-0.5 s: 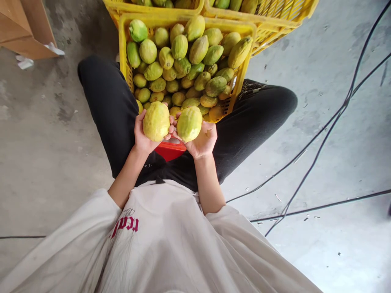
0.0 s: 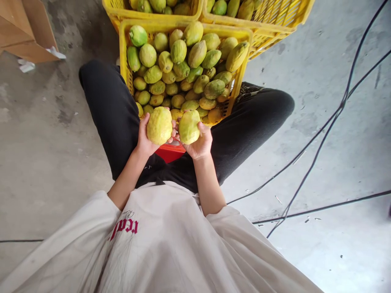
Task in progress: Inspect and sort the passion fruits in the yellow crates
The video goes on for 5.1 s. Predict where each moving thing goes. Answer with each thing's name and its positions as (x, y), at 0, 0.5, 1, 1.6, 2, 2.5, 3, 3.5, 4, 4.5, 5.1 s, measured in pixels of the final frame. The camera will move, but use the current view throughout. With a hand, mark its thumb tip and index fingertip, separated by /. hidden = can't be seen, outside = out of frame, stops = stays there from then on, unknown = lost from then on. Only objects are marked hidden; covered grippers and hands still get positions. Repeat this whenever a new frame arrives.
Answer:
large bumpy yellow fruit: (159, 125) (159, 124) (158, 117) (148, 118) (147, 120) (161, 120) (158, 118) (155, 117) (161, 122) (148, 121) (154, 119)
left hand: (144, 108)/(167, 104) (143, 108)/(164, 102) (146, 109)/(156, 108) (141, 109)/(145, 111) (139, 109)/(144, 111) (155, 112)/(159, 111) unknown
right hand: (197, 114)/(184, 113) (198, 110)/(184, 114) (200, 114)/(193, 114) (202, 113)/(195, 114) (201, 118)/(194, 113) (200, 116)/(196, 116) (203, 118)/(196, 115) (200, 117)/(197, 114) (201, 116)/(193, 117) (198, 115)/(194, 117) (195, 121)/(191, 117)

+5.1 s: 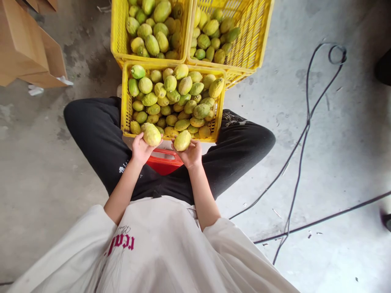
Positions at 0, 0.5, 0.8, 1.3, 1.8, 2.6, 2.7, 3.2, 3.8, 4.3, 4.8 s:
large bumpy yellow fruit: (152, 135) (158, 136) (158, 137) (158, 136) (159, 136) (158, 137) (157, 137) (159, 138) (157, 138) (161, 137) (157, 138)
left hand: (143, 131)/(149, 125) (154, 130)/(158, 129) (149, 130)/(156, 128) (153, 132)/(157, 128) (149, 131)/(158, 126) (151, 130)/(159, 127) (149, 130)/(158, 127) (151, 131)/(158, 128) (150, 130)/(157, 128) (155, 133)/(155, 129) (155, 133)/(157, 131)

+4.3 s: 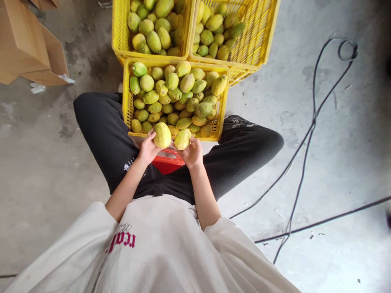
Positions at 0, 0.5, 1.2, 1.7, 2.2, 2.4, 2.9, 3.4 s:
large bumpy yellow fruit: (162, 135) (158, 137) (160, 138) (158, 139) (158, 140) (160, 140) (161, 143) (160, 144)

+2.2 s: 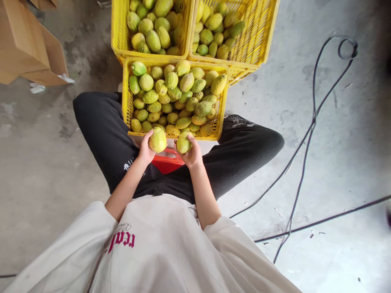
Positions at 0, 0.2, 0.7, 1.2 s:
left hand: (154, 127)/(158, 130) (154, 130)/(157, 129) (162, 134)/(159, 132) (159, 131)/(159, 132)

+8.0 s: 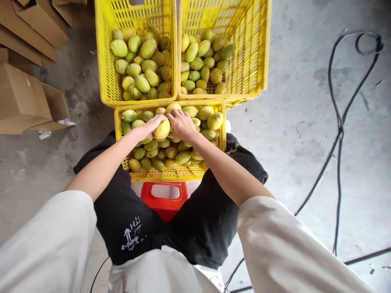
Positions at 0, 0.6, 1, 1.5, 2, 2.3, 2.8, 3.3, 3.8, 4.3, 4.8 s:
ridged yellow fruit: (162, 129) (157, 113) (157, 111) (158, 112) (160, 115) (159, 114) (160, 112) (157, 114) stops
left hand: (165, 118)/(168, 121) (159, 89)/(170, 109) (161, 88)/(173, 108) (154, 93)/(167, 104) (163, 94)/(164, 106) (155, 89)/(163, 102) (153, 96)/(163, 102) (152, 100)/(163, 103) (159, 94)/(164, 103) (155, 101)/(161, 104) unknown

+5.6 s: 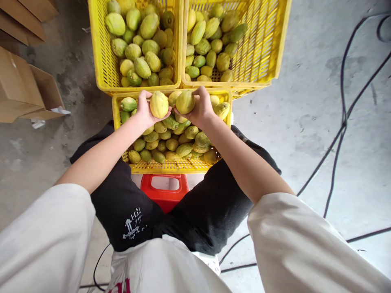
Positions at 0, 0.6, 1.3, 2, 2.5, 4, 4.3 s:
ridged yellow fruit: (159, 104) (160, 104) (162, 99) stops
left hand: (154, 85)/(162, 89) (157, 83)/(166, 91) (159, 77)/(167, 89) (157, 82)/(167, 86) (161, 82)/(168, 82) (161, 81)/(163, 85) (160, 84)/(162, 85)

